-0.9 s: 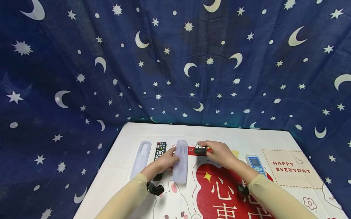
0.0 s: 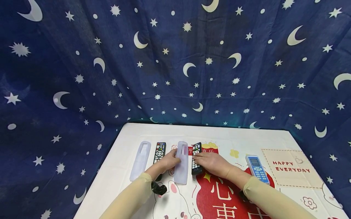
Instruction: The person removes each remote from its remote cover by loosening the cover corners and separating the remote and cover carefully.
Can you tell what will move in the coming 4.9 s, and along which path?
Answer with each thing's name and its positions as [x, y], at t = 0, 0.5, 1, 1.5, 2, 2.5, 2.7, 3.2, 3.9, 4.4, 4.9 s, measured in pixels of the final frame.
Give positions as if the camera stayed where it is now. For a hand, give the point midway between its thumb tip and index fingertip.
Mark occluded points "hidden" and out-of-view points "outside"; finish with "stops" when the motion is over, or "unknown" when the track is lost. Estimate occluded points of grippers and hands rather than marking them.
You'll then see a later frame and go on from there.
small blue and white remote: [258, 169] [258, 169] [258, 169] [258, 169] [258, 169] [258, 169] [265, 174] [269, 174] [262, 170] [244, 161] [239, 159]
small translucent remote cover: [258, 170] [258, 170] [258, 170] [258, 170] [258, 170] [258, 170] [267, 177] [272, 176] [265, 172] [246, 164] [240, 161]
left hand: [180, 156] [179, 156] [178, 158] [180, 150] [201, 157] [232, 174] [246, 179] [264, 180] [250, 168] [235, 155] [230, 153]
right hand: [199, 163] [200, 171] [203, 172] [211, 165] [245, 150] [263, 157] [265, 162] [266, 166] [259, 162] [244, 154] [238, 154]

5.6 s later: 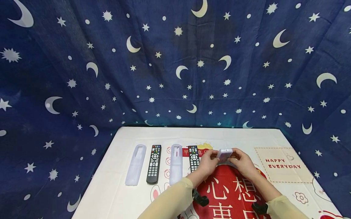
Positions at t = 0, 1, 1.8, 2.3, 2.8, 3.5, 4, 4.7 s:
small blue and white remote: [224, 155] [228, 167] [227, 169] [226, 162] stops
small translucent remote cover: [224, 156] [228, 167] [227, 170] [226, 163] [226, 164] [226, 165] stops
left hand: [222, 157] [225, 165] [226, 169] [225, 161] [226, 158] [226, 159] [226, 159] [225, 156]
right hand: [229, 155] [233, 163] [231, 162] [231, 158] [233, 152] [230, 152] [228, 153] [230, 158]

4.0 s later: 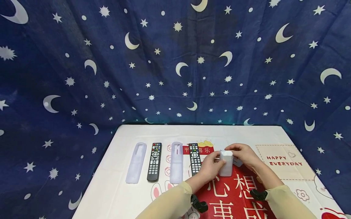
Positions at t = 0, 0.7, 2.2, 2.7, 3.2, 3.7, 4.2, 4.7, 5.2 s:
left hand: [226, 157] [226, 154] [220, 159] [223, 158] [227, 157] [226, 163] [220, 166] [218, 162] [219, 167]

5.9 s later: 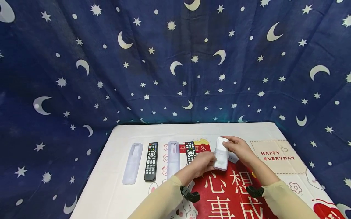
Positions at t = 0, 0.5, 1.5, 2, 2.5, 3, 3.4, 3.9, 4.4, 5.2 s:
small blue and white remote: [222, 151] [221, 154] [230, 146] [225, 148] [223, 147] [228, 141] [229, 143] [229, 151] [230, 156] [231, 158]
small translucent remote cover: [221, 160] [220, 162] [223, 176] [216, 169] [215, 169] [215, 171] [212, 166] [211, 162] [211, 159] [216, 157]
left hand: [220, 160] [220, 164] [219, 173] [218, 167] [218, 165] [217, 170] [214, 163] [211, 160] [210, 156] [214, 157]
right hand: [224, 141] [222, 142] [233, 135] [229, 137] [226, 136] [234, 129] [235, 136] [234, 148] [234, 163] [236, 162]

